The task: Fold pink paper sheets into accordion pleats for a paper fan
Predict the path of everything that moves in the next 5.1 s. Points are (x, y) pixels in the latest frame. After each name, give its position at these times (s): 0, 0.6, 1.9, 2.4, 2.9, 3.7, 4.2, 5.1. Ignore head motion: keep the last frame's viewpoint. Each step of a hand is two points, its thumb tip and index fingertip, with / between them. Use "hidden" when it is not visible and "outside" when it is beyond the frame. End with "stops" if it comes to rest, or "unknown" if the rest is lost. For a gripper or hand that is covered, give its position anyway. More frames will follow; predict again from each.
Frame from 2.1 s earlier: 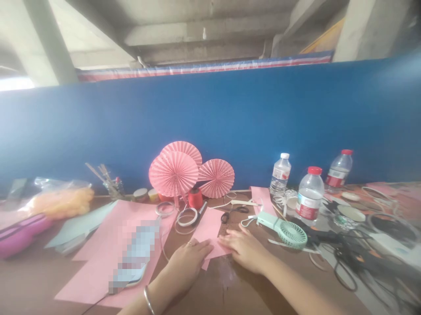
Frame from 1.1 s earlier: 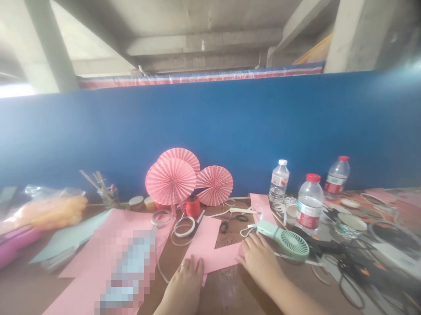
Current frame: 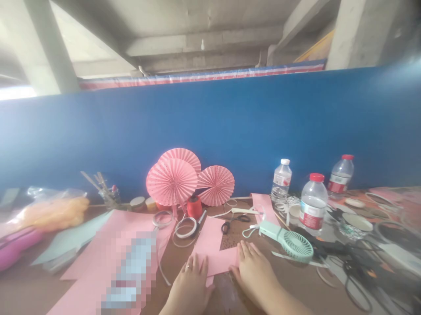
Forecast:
pink paper sheet: (222, 261) (222, 262) (226, 258) (227, 262) (229, 265) (231, 265) stops
left hand: (205, 284)/(204, 258) (215, 284)/(220, 258) (212, 258)/(216, 254) (214, 263)/(218, 264) (219, 262)/(222, 258) (219, 260)/(220, 262) (222, 269)/(224, 272) (223, 275)/(225, 276)
right hand: (234, 264)/(238, 244) (224, 284)/(220, 253) (246, 258)/(239, 250) (240, 259)/(242, 264) (239, 255)/(236, 256) (243, 256)/(240, 261) (241, 268)/(242, 269) (244, 271)/(242, 278)

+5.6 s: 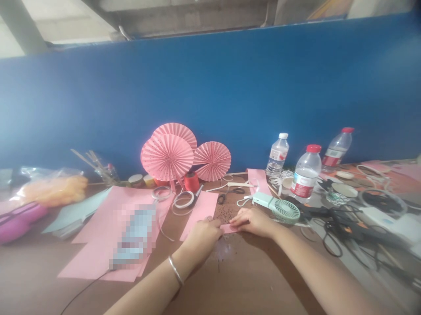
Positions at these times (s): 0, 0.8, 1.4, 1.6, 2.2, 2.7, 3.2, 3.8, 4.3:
left hand: (217, 236)/(217, 238) (218, 236)/(218, 237) (218, 235)/(224, 233) (221, 233)/(228, 230) stops
right hand: (235, 229)/(230, 228) (237, 230)/(234, 227) (237, 226)/(237, 229) (231, 226)/(232, 231) (243, 228)/(244, 224) (251, 225)/(249, 225) (230, 222)/(227, 225) stops

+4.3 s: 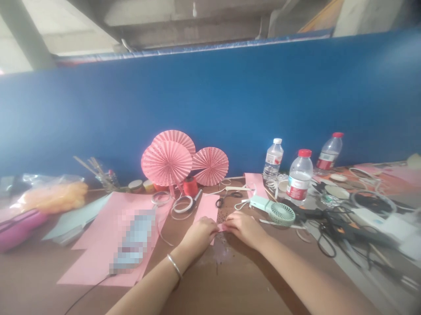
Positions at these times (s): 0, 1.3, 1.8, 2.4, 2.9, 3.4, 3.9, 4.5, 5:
pink paper sheet: (220, 227) (219, 228) (217, 228) (219, 223) (220, 227) (221, 226) (223, 225) (222, 221) (226, 204)
left hand: (216, 232)/(216, 237) (219, 250)/(213, 233) (214, 236)/(206, 231) (212, 232)/(214, 230) (211, 235)/(215, 234) (211, 236)/(216, 234) (212, 239)/(223, 230) (203, 229)/(209, 228) (210, 216)/(212, 227)

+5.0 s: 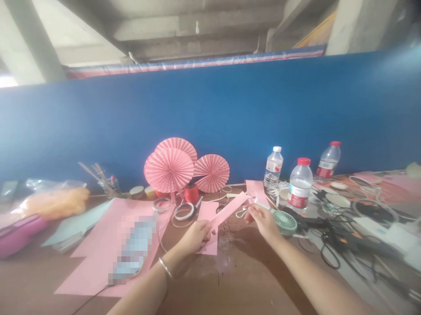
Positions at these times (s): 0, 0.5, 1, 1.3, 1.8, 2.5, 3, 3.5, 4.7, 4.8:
pink paper sheet: (228, 211) (234, 230) (235, 221) (236, 226) (238, 222) (229, 233) (231, 230) (229, 225) (233, 230) (232, 230)
left hand: (212, 223)/(214, 234) (227, 236)/(227, 250) (223, 232)/(225, 244) (224, 237)/(227, 245) (223, 248)/(229, 241) (228, 243)/(227, 242) (229, 241)/(228, 249) (222, 231)/(220, 247) (228, 240)/(230, 248) (227, 240)/(229, 247)
right hand: (248, 208)/(244, 213) (244, 214)/(244, 226) (235, 232)/(227, 223) (231, 230)/(228, 228) (235, 223)/(231, 223) (228, 240)/(222, 235) (238, 217)/(231, 224) (230, 236)/(224, 223) (240, 213)/(237, 218) (243, 210)/(240, 213)

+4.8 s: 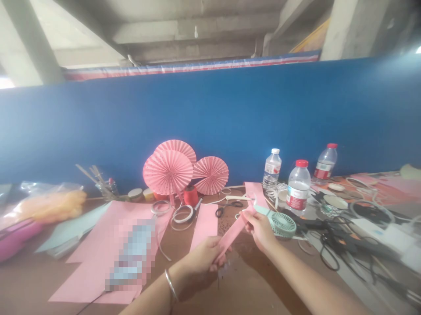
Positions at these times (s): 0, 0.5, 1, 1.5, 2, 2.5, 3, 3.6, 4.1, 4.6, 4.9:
pink paper sheet: (232, 233) (225, 223) (226, 222) (224, 236) (222, 239) (222, 239) (225, 239) (225, 241) (222, 240) (229, 240) (229, 239)
left hand: (227, 244)/(229, 250) (206, 225)/(207, 223) (205, 224)/(207, 221) (209, 236)/(216, 234) (217, 241)/(218, 243) (217, 238)/(218, 238) (215, 239)/(215, 241) (215, 245)/(217, 246) (216, 248)/(221, 246) (215, 249)/(218, 248) (214, 248)/(217, 248)
right hand: (243, 212)/(240, 216) (243, 217)/(243, 216) (245, 218)/(246, 218) (240, 232)/(235, 233) (226, 237)/(224, 237) (229, 235)/(227, 237) (237, 234)/(231, 238) (237, 240)/(236, 246) (224, 237)/(225, 241) (245, 238)/(247, 241) (247, 236)/(248, 239)

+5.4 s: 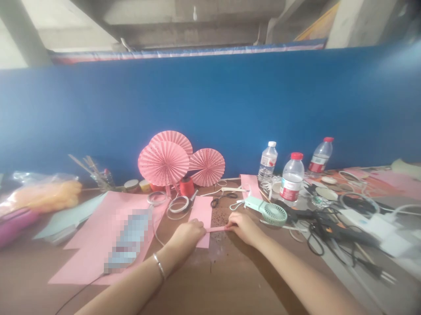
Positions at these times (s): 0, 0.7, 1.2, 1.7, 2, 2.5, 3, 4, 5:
pink paper sheet: (216, 229) (213, 230) (214, 230) (223, 230) (213, 220) (214, 202) (215, 216) (216, 215) (214, 212)
left hand: (201, 235)/(204, 238) (199, 254)/(200, 235) (199, 257)/(198, 236) (215, 230)/(217, 229) (206, 223)/(210, 222) (212, 209)/(217, 214) (215, 212)/(218, 212) stops
right hand: (227, 228)/(228, 232) (219, 240)/(217, 231) (233, 251)/(232, 222) (230, 231)/(230, 228) (221, 217)/(221, 221) (225, 207)/(227, 198) (219, 206)/(218, 208) (224, 207)/(223, 200) (222, 207)/(217, 207)

